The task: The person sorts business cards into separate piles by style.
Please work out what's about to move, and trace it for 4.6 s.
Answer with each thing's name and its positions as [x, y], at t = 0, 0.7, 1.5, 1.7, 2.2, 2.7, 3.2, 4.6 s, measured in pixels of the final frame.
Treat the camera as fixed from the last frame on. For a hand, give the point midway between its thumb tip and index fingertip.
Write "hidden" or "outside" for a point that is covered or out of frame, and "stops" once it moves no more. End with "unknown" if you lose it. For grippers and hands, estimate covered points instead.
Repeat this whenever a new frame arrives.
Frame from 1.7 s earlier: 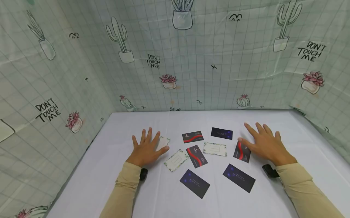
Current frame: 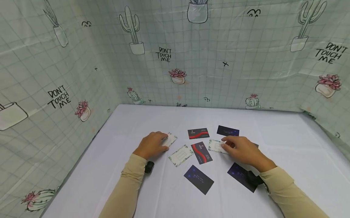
left hand: [169, 142] [167, 143] [169, 142] [169, 142] [170, 139] [166, 134] stops
right hand: [222, 143] [201, 135] [183, 132] stops

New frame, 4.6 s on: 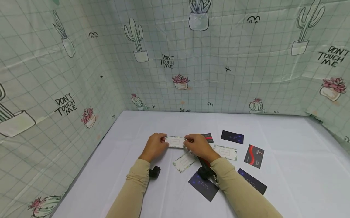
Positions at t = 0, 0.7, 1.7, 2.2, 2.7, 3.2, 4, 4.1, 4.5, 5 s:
white floral-bordered business card: [184, 161] [184, 161] [184, 161] [184, 161] [185, 161] [185, 162] [185, 159] [185, 158] [184, 154] [182, 150]
left hand: [169, 139] [165, 139] [167, 138] [178, 152] [178, 163] [178, 163] [178, 160] [178, 158] [177, 153] [175, 146]
right hand: [185, 139] [182, 142] [185, 141] [192, 146] [193, 152] [192, 155] [193, 152] [193, 150] [194, 146] [193, 144]

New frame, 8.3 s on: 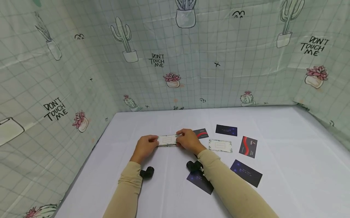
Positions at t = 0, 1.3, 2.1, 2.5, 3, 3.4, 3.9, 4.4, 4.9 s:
left hand: [160, 139] [163, 138] [188, 144] [197, 144] [208, 143] [209, 144] [212, 143] stops
right hand: [178, 136] [180, 132] [200, 129] [211, 133] [221, 133] [226, 137] [227, 143] stops

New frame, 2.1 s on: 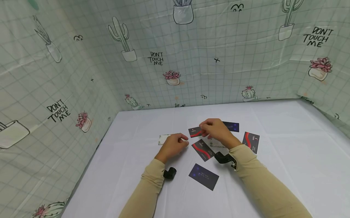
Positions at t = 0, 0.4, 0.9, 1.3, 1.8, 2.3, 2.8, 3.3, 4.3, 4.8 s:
white floral-bordered business card: [218, 144] [218, 144] [218, 144] [218, 144] [220, 142] [220, 142] [221, 141] [220, 139] [214, 137] [207, 136]
left hand: [189, 141] [198, 141] [209, 140] [211, 140] [213, 140] [213, 139] [214, 137] [211, 133] [206, 132] [198, 129]
right hand: [201, 126] [212, 129] [223, 129] [227, 133] [228, 140] [228, 139] [227, 139] [227, 136] [220, 133] [212, 131]

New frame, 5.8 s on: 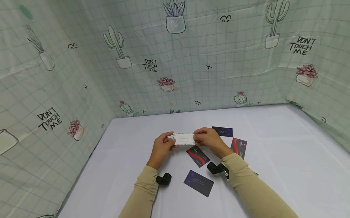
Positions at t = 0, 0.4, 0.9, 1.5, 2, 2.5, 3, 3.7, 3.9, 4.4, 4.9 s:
white floral-bordered business card: [184, 139] [175, 138] [165, 140] [163, 143] [162, 144] stops
left hand: [175, 136] [168, 134] [160, 137] [158, 140] [157, 143] [157, 143] [158, 143] [157, 142] [157, 141] [174, 141] [189, 150]
right hand: [194, 135] [187, 134] [178, 136] [174, 140] [175, 140] [176, 139] [175, 140] [178, 141] [183, 139] [197, 137] [204, 146]

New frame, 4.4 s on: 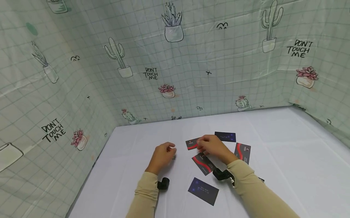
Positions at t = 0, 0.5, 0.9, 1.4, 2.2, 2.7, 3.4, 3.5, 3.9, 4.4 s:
dark business card with red wave: [204, 163] [204, 163] [205, 163] [205, 162] [204, 161] [202, 157] [197, 153] [195, 153] [192, 154] [191, 152]
left hand: [177, 147] [192, 155] [195, 157] [196, 156] [194, 154] [194, 151] [189, 150] [187, 150] [184, 151] [184, 151]
right hand: [199, 142] [207, 152] [209, 159] [211, 165] [210, 163] [209, 156] [204, 147] [202, 147] [198, 146] [197, 145]

